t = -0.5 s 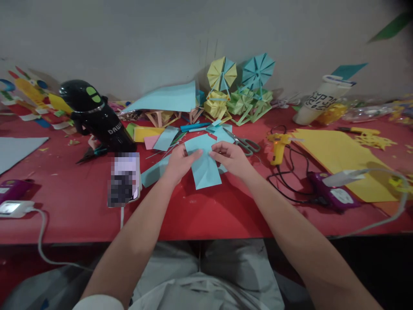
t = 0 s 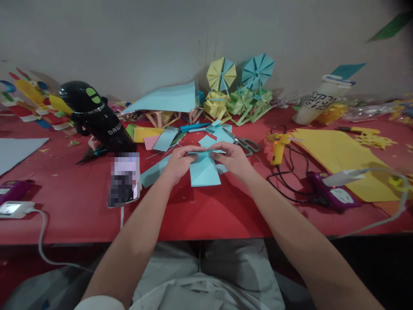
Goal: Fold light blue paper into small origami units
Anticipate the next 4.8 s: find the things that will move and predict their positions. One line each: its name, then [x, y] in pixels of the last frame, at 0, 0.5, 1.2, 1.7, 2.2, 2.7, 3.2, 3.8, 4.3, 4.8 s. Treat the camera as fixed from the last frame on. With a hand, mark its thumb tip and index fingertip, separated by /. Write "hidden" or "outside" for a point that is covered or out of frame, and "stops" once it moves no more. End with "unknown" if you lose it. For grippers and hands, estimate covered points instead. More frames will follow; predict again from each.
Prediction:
left hand: [201, 156]/[205, 151] [207, 158]/[198, 155] [204, 152]/[201, 151] [203, 153]/[203, 150] [211, 164]/[207, 147] [196, 152]/[198, 153] [199, 154]/[195, 156] [202, 151]/[205, 157] [203, 155]/[203, 149] [205, 155]/[201, 154]
right hand: [209, 154]/[209, 151] [211, 151]/[205, 149] [206, 156]/[207, 159] [205, 156]/[210, 162] [207, 155]/[213, 161] [207, 155]/[214, 159] [205, 161]/[211, 163] [206, 158]/[211, 162] stops

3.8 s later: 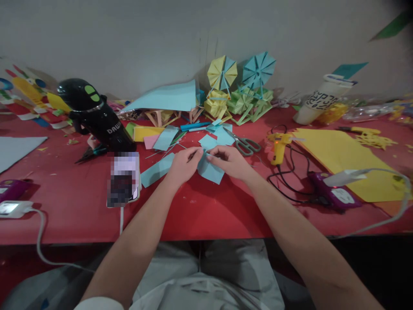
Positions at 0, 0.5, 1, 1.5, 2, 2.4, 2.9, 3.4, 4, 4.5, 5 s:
light blue paper sheet: [208, 168] [208, 166] [207, 166] [208, 167] [207, 166] [206, 165] [206, 164] [207, 165] [209, 162] [211, 171] [206, 146]
left hand: [202, 150]/[205, 157] [203, 155]/[203, 149] [206, 154]/[202, 153] [207, 155]/[200, 153] [207, 154]/[199, 152] [206, 154]/[200, 150] [207, 153]/[201, 152] [209, 154]/[203, 153] [202, 150]/[199, 146] [210, 159]/[208, 160] [194, 142]/[192, 142]

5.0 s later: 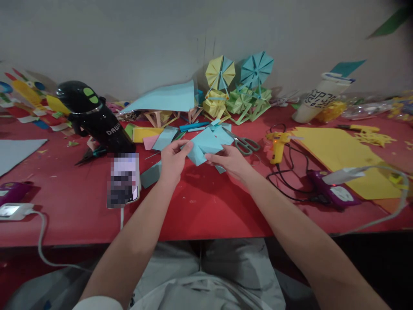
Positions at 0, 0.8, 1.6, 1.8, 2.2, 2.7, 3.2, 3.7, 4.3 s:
light blue paper sheet: [205, 146] [206, 145] [209, 150] [208, 151] [208, 154] [207, 165] [207, 161] [207, 163] [206, 159]
left hand: [193, 142]/[191, 143] [193, 142]/[193, 143] [201, 152]/[196, 153] [200, 153]/[198, 147] [195, 146]/[200, 149] [205, 157]/[205, 151] [206, 154]/[202, 149] [208, 155]/[203, 152] [206, 156]/[204, 153]
right hand: [203, 155]/[207, 154] [203, 153]/[205, 152] [209, 155]/[214, 153] [210, 154]/[211, 148] [215, 154]/[211, 153] [205, 161]/[210, 156] stops

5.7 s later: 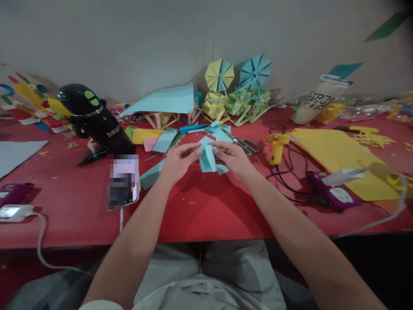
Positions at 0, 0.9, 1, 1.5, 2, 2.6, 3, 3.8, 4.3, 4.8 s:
left hand: [203, 152]/[203, 146] [202, 156]/[200, 152] [202, 157]/[200, 152] [203, 159]/[201, 153] [205, 159]/[200, 154] [202, 152]/[201, 153] [199, 151]/[200, 153] [201, 154]/[197, 157] [203, 159]/[198, 162] [201, 152]/[197, 155]
right hand: [211, 150]/[207, 146] [208, 155]/[205, 154] [207, 156]/[204, 155] [208, 156]/[204, 155] [207, 156]/[205, 155] [209, 153]/[208, 155] [208, 152]/[207, 153] [214, 147]/[213, 148] [214, 149]/[214, 148] [208, 153]/[211, 143]

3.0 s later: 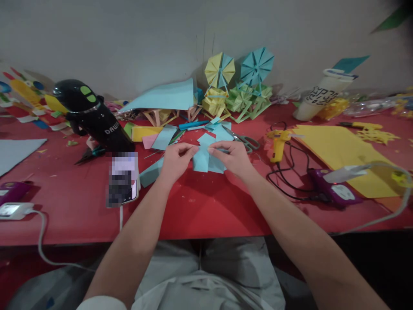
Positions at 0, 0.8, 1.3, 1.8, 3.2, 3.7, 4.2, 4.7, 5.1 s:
light blue paper sheet: [207, 160] [210, 154] [211, 155] [208, 152] [208, 154] [205, 156] [205, 149] [207, 158] [207, 157]
left hand: [199, 148]/[199, 150] [201, 151]/[197, 154] [203, 156]/[197, 160] [200, 149]/[196, 152] [197, 150]/[203, 148] [200, 154]/[197, 146] [200, 148]/[197, 144] [203, 152]/[202, 147] [203, 151]/[203, 144]
right hand: [208, 149]/[207, 150] [214, 144]/[213, 145] [214, 146]/[213, 145] [207, 150]/[210, 140] [215, 148]/[210, 144] [215, 148]/[207, 145] [208, 155]/[212, 146] [206, 150]/[218, 157] [208, 149]/[217, 157]

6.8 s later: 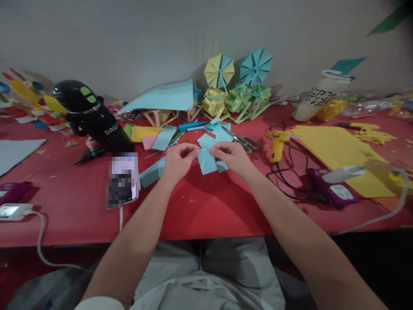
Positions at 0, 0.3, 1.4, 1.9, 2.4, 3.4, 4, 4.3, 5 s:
light blue paper sheet: [207, 161] [210, 164] [211, 163] [204, 163] [203, 163] [205, 154] [205, 146] stops
left hand: [200, 150]/[200, 152] [203, 154]/[204, 154] [199, 159]/[200, 160] [201, 153]/[194, 160] [200, 151]/[198, 159] [200, 150]/[200, 146] [202, 148]/[197, 147] [206, 154]/[200, 150] [204, 152]/[201, 146]
right hand: [208, 149]/[209, 154] [209, 150]/[212, 158] [208, 155]/[213, 161] [205, 155]/[214, 165] [203, 158]/[206, 163] [202, 162]/[198, 147] [202, 156]/[207, 160] [204, 154]/[217, 157] [208, 146]/[210, 160]

